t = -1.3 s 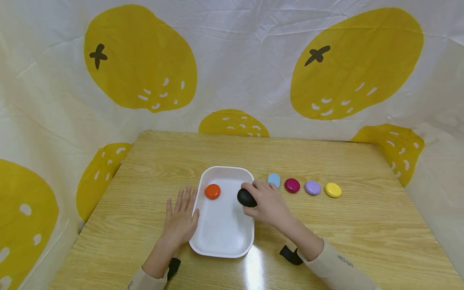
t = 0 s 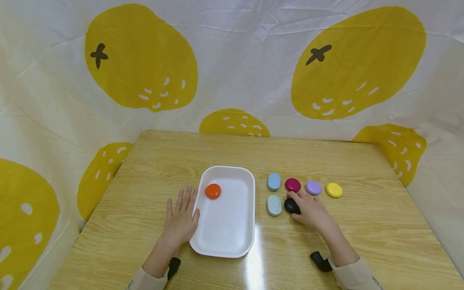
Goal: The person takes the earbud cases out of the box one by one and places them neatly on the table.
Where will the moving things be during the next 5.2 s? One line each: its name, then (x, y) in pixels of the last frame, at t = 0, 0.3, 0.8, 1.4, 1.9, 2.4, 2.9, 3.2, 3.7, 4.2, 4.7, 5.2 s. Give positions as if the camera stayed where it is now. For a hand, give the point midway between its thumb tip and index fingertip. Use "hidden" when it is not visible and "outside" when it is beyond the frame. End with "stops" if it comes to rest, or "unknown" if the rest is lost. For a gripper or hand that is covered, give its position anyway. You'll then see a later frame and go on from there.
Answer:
orange round earbud case: (212, 191) (212, 191) (212, 191) (212, 191) (212, 191) (212, 192) (215, 196) (224, 191) (269, 184) (311, 199) (316, 209) hidden
right hand: (289, 207) (290, 207) (278, 190) (223, 186) (211, 196) (208, 198) (211, 199) (218, 195) (263, 187) (307, 198) (313, 209) unknown

